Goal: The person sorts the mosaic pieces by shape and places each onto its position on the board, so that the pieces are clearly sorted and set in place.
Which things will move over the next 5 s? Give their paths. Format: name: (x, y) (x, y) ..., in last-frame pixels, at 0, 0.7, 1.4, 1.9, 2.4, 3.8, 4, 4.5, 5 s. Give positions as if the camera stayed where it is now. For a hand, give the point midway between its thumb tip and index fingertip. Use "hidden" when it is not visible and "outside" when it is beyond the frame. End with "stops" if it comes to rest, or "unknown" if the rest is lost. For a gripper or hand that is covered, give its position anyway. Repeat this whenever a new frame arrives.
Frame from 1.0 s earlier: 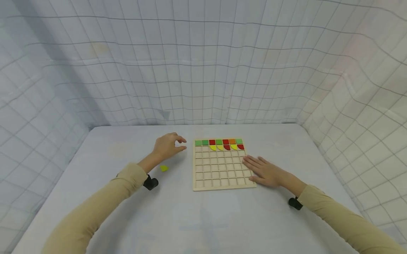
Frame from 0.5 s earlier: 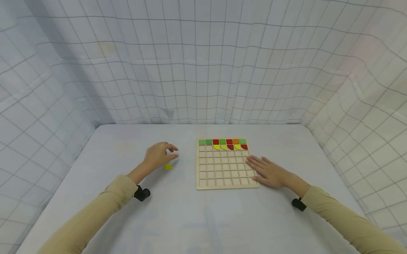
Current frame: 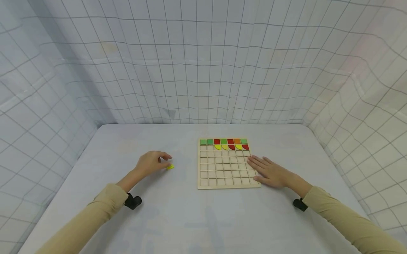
yellow quarter-circle mosaic piece: (170, 167) (172, 168) (176, 168) (179, 167) (180, 165) (205, 151) (207, 150) (210, 147) (211, 147)
left hand: (165, 161) (165, 166) (169, 168) (173, 168) (175, 165) (198, 152) (201, 150) (204, 147) (205, 147)

